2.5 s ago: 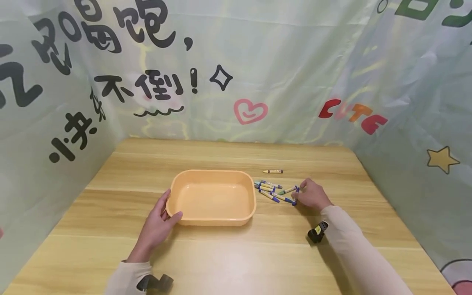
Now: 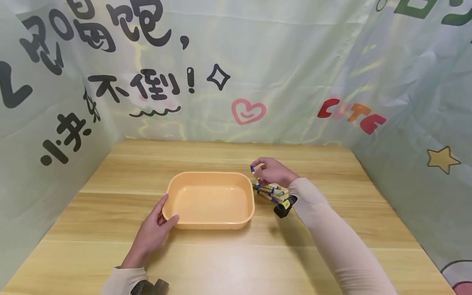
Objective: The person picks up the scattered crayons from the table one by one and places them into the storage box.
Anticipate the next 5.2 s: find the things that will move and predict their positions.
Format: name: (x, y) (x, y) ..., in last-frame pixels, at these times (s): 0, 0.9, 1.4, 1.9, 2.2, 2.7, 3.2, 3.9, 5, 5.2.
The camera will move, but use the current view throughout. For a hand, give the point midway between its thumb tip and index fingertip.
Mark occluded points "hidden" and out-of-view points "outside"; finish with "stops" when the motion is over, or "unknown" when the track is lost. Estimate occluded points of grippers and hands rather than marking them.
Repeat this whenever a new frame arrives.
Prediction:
purple crayon: (256, 176) (234, 180) (227, 190) (229, 201) stops
right hand: (256, 171) (234, 177) (228, 189) (231, 202) (230, 203) (231, 202) (235, 184) (273, 171) (292, 191) (292, 192)

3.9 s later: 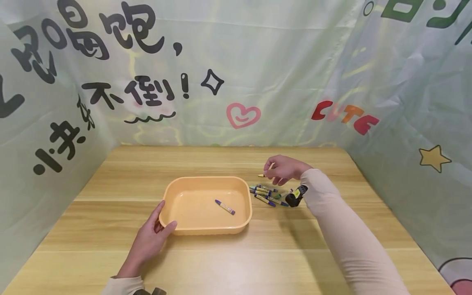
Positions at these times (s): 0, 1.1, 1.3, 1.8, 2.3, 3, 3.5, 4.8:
green crayon: (284, 194) (284, 194) (282, 195) (289, 193) (287, 188) (272, 180) (258, 178) (232, 188)
right hand: (269, 174) (289, 193) (289, 194) (292, 189) (291, 182) (274, 173) (259, 172) (233, 186)

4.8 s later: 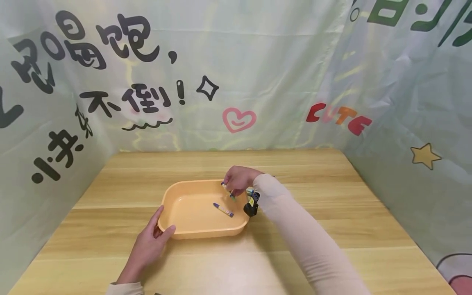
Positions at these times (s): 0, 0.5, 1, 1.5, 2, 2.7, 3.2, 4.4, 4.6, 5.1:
green crayon: (229, 191) (225, 201) (226, 205) stops
right hand: (229, 189) (228, 201) (231, 203) (230, 204) (227, 197) (244, 174) (260, 173) (275, 183) stops

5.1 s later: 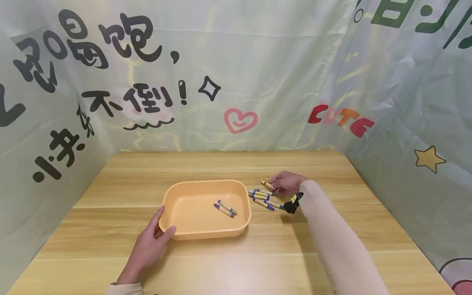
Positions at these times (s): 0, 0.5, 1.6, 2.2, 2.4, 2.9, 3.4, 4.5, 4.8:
yellow crayon: (269, 187) (268, 183) (247, 180) (236, 183) (232, 185) (229, 189) (225, 193) (224, 201) (224, 201)
right hand: (274, 186) (269, 184) (249, 179) (237, 182) (234, 184) (230, 189) (226, 194) (230, 206) (229, 207)

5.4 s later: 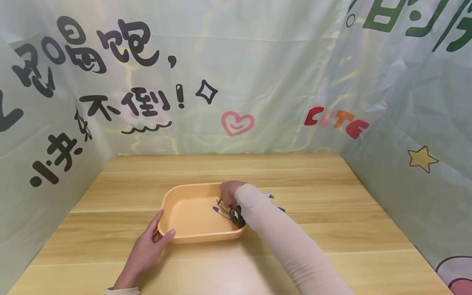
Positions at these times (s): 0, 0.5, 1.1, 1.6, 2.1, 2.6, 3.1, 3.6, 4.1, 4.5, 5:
blue crayon: (280, 209) (280, 209) (280, 209) (280, 209) (280, 209) (280, 209) (275, 206) (274, 204) (271, 194) (269, 191) (263, 188)
right hand: (234, 203) (235, 198) (243, 184) (271, 190) (279, 203) (279, 207) (279, 208) (280, 206) (275, 196) (272, 191) (265, 188)

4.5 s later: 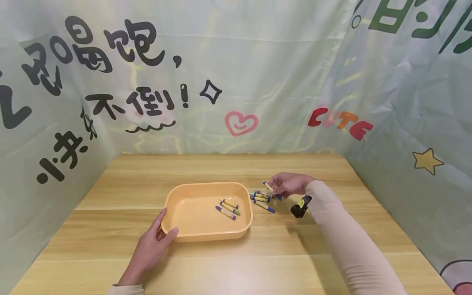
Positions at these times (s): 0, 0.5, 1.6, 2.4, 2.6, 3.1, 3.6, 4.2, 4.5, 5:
blue crayon: (272, 191) (267, 188) (252, 187) (242, 190) (238, 191) (230, 196) (225, 201) (220, 206) (220, 208) (219, 214)
right hand: (275, 191) (268, 188) (253, 184) (242, 188) (238, 189) (231, 195) (226, 203) (222, 207) (222, 211) (223, 215)

